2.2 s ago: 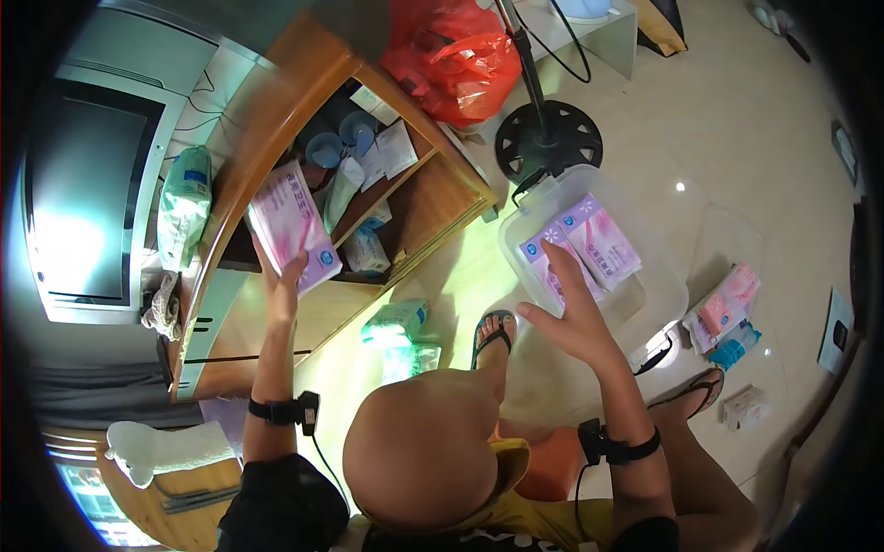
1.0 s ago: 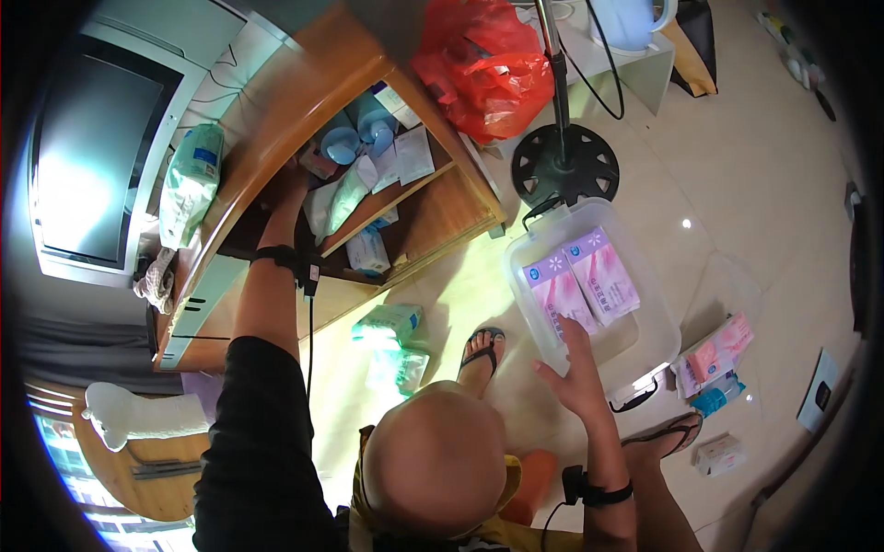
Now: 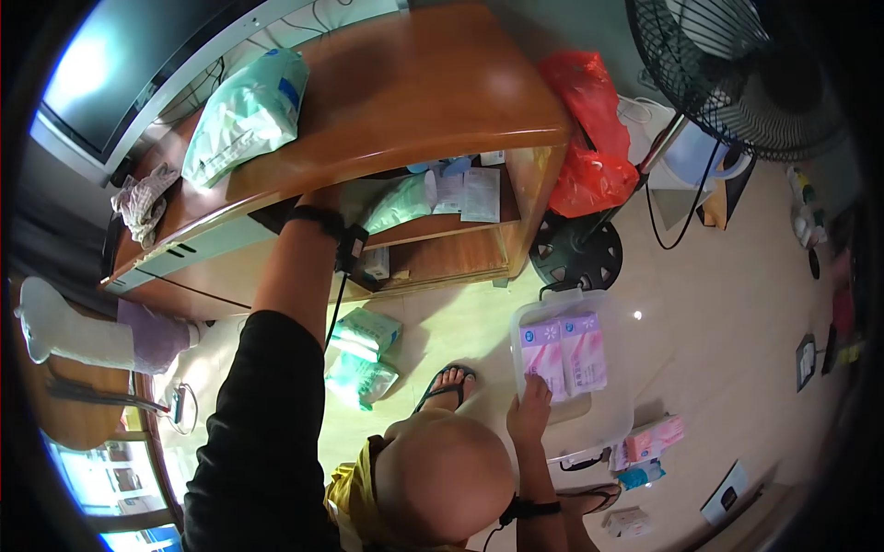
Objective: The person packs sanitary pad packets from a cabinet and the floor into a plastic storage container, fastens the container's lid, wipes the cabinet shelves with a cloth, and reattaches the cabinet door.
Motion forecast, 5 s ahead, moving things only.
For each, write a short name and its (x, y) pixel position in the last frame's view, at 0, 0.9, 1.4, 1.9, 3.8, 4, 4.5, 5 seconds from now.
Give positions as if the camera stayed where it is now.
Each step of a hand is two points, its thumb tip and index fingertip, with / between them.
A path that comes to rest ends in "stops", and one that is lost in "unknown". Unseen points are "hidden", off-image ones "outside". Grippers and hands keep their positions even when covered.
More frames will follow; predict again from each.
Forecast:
pink and purple pad packet: hidden (355, 168) hidden hidden (339, 131) stops
pink and purple pad packet: (544, 360) (544, 360) (544, 360) (544, 360) (583, 351) (558, 369) (372, 125) (371, 92)
left hand: (353, 135)/(343, 111) (339, 145)/(337, 122) (354, 124)/(354, 106) (356, 128)/(354, 114) (478, 285)/(490, 267) (525, 341)/(533, 310) (321, 132)/(335, 127) (330, 122)/(332, 128)
right hand: (517, 398)/(526, 373) (520, 400)/(534, 375) (518, 399)/(531, 376) (546, 383)/(567, 381) (595, 372)/(592, 365) (591, 380)/(584, 357) (542, 386)/(557, 375) (527, 390)/(533, 388)

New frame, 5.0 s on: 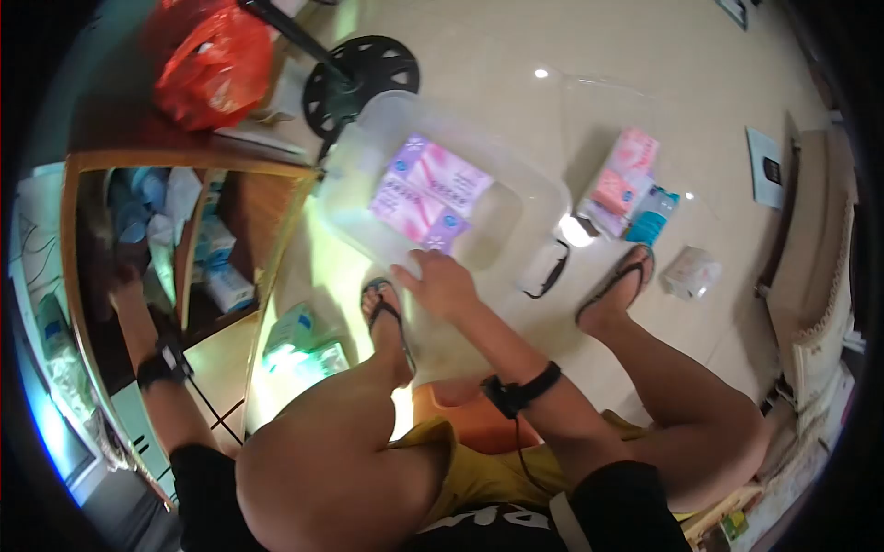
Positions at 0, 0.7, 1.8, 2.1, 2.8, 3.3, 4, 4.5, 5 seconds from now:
blue and white pad packet: (214, 241) (214, 241) (220, 235) (223, 233) (234, 227) (330, 285) (492, 215) (488, 205) (486, 215)
blue and white pad packet: hidden hidden hidden hidden (209, 257) (265, 273) (471, 264) (468, 259) (457, 264)
left hand: (111, 267)/(116, 267) (297, 285)/(289, 271) (216, 229)/(198, 245) (217, 225)/(201, 244) (217, 229)/(222, 232) (289, 302)/(297, 265) (393, 266)/(392, 256) (352, 244)/(359, 227) (454, 261)/(452, 220)
right hand: (396, 267)/(417, 251) (416, 284)/(414, 251) (419, 283)/(410, 249) (420, 283)/(408, 246) (418, 284)/(408, 247) (347, 297)/(359, 219) (489, 203)/(507, 188) (474, 259)/(467, 223) (498, 212)/(502, 185)

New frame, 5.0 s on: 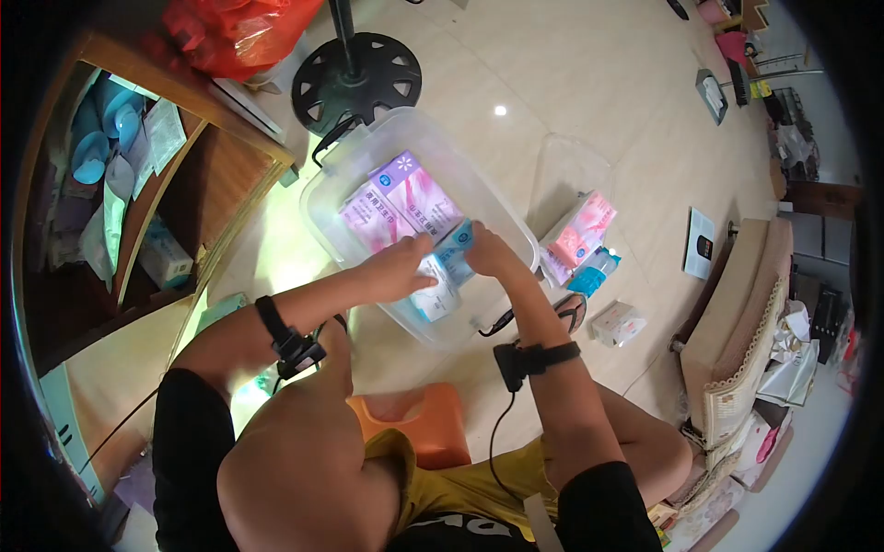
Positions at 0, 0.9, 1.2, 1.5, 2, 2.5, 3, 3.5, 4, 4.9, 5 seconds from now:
blue and white pad packet: (457, 246) (460, 250) (459, 250) (464, 240) (474, 255) (474, 255) (474, 255) (474, 255) (474, 255) (464, 249) (463, 249)
blue and white pad packet: (164, 255) (164, 255) (164, 255) (167, 251) (272, 234) (461, 191) (451, 201) (484, 226) (495, 236) (478, 228) (470, 204)
blue and white pad packet: hidden hidden hidden hidden (177, 231) (179, 238) (181, 243) (182, 248) (413, 276) (427, 246) (415, 210)
left hand: (428, 285)/(431, 246) (426, 293)/(435, 263) (309, 233)/(308, 244) (175, 237)/(145, 243) (259, 230)/(256, 196) (197, 203)/(173, 184) (122, 235)/(109, 235) (157, 257)/(169, 250) (423, 270)/(410, 231) (426, 279)/(417, 195) (417, 251)/(406, 168)
right hand: (470, 246)/(477, 222) (455, 280)/(464, 228) (453, 282)/(456, 229) (425, 252)/(429, 226) (331, 268)/(356, 213) (444, 227)/(456, 164) (455, 226)/(455, 178) (492, 249)/(502, 201) (496, 257)/(511, 222) (479, 250)/(503, 202) (472, 229)/(500, 182)

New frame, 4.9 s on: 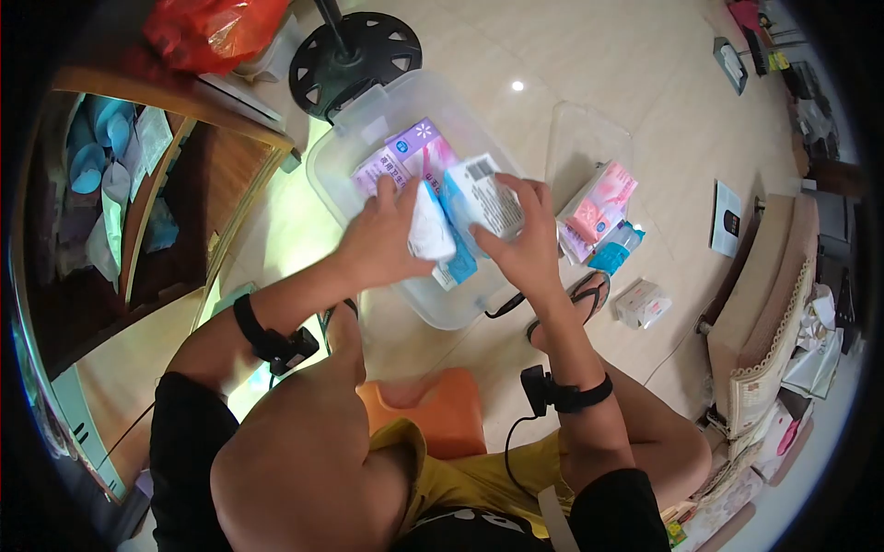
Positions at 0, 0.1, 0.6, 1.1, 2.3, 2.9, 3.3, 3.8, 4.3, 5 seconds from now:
blue and white pad packet: (454, 265) (454, 265) (449, 257) (447, 257) (445, 258) (437, 264) (424, 256) (438, 248) (432, 243) (434, 269)
blue and white pad packet: (482, 201) (473, 176) (422, 135) (422, 135) (422, 135) (422, 135) (422, 135) (422, 135) (422, 135) (412, 124)
blue and white pad packet: (430, 224) (415, 185) (377, 165) (377, 165) (377, 165) (377, 165) (377, 165) (377, 165) (377, 165) (382, 159)
left hand: (425, 258)/(411, 169) (413, 229)/(396, 141) (423, 270)/(445, 233) (419, 272)/(436, 241) (416, 270)/(435, 245) (405, 206)/(411, 195) (403, 200)/(411, 188) (391, 223)/(406, 221) (392, 249)/(405, 225) (381, 187)/(383, 144)
right hand: (480, 225)/(504, 171) (470, 202)/(499, 149) (469, 229)/(475, 201) (465, 225)/(482, 195) (469, 229)/(478, 210) (440, 268)/(453, 226) (437, 274)/(439, 244) (453, 280)/(460, 267) (438, 266)/(436, 227) (408, 139)/(419, 111)

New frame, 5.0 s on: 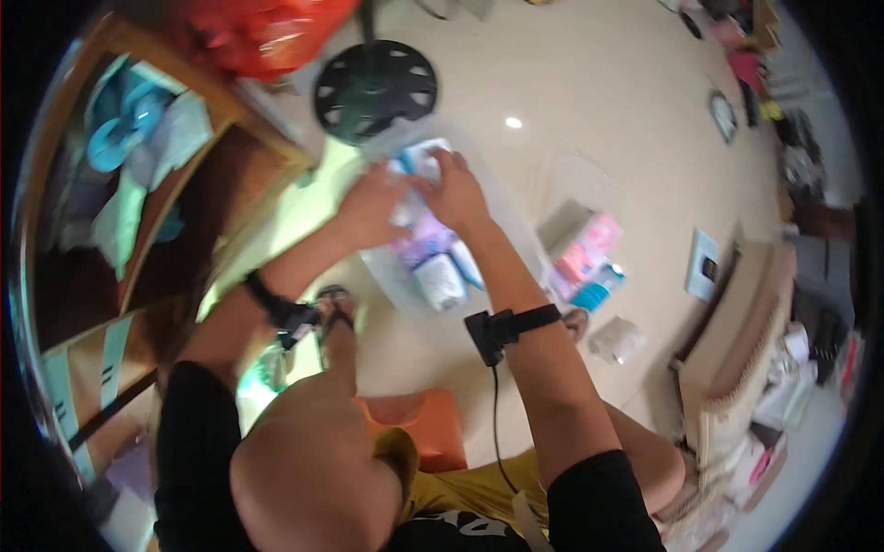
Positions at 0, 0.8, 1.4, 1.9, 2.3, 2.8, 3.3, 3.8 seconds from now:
blue and white pad packet: (430, 161) (492, 227) (483, 263) (487, 269) stops
blue and white pad packet: (399, 190) (424, 236) (451, 279) (445, 292) stops
wooden cabinet door: (114, 378) (114, 378) (114, 378) (114, 378) (180, 469) outside (168, 545) (174, 519)
left hand: (398, 217)/(405, 178) (420, 271)/(424, 202) (452, 301)/(453, 246) (285, 439)/(291, 452) (297, 442)/(321, 437) (258, 482)/(262, 471) (176, 508)/(178, 508) (157, 511)/(160, 508)
right hand: (428, 177)/(441, 152) (489, 244)/(509, 187) (481, 287)/(499, 231) (512, 296)/(517, 260) (547, 315)/(548, 277) (553, 341)/(561, 287) (571, 369)/(585, 306) (520, 352)/(528, 293)

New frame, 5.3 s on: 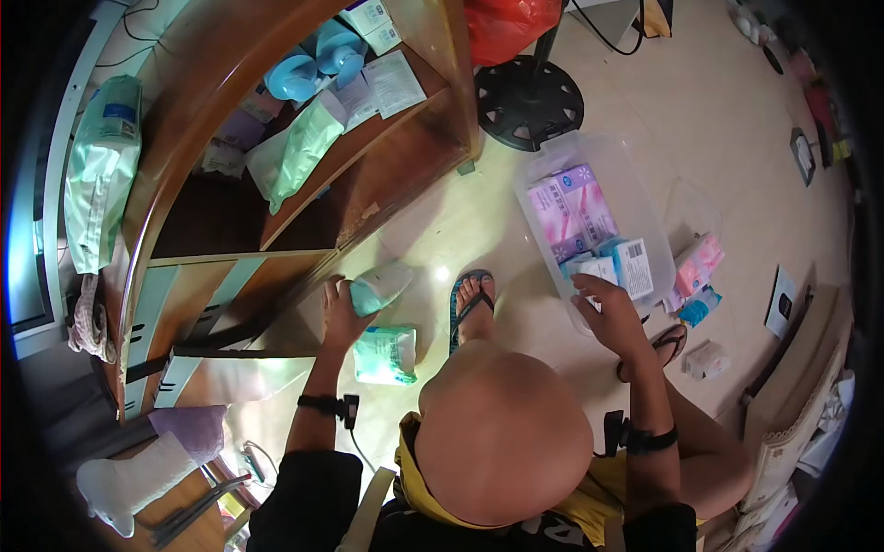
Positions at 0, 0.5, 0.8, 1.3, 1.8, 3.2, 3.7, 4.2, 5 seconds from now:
pink and purple pad packet: hidden hidden hidden hidden (211, 53) hidden hidden (410, 157) (568, 225)
green pad packet: (380, 288) (386, 302) (494, 282) (432, 264) (371, 137) (402, 128) stops
bunch of pink pad packets: (693, 269) (693, 269) (693, 269) (693, 269) (693, 269) (698, 268) (687, 266) (727, 261) (606, 189)
left hand: (375, 304)/(351, 283) (383, 308)/(354, 273) (452, 248)/(450, 231) (419, 240)/(399, 235) (335, 133)/(341, 129) (213, 125)/(197, 105) (217, 127)/(194, 111) (405, 239)/(369, 194) (580, 256)/(589, 225)
right hand: (575, 298)/(576, 276) (540, 292)/(540, 265) (455, 298)/(448, 254) (476, 292)/(483, 255) (512, 315)/(509, 307) (693, 273)/(695, 294) (678, 271)/(680, 277) (721, 276)/(715, 266) (617, 220)/(629, 180)

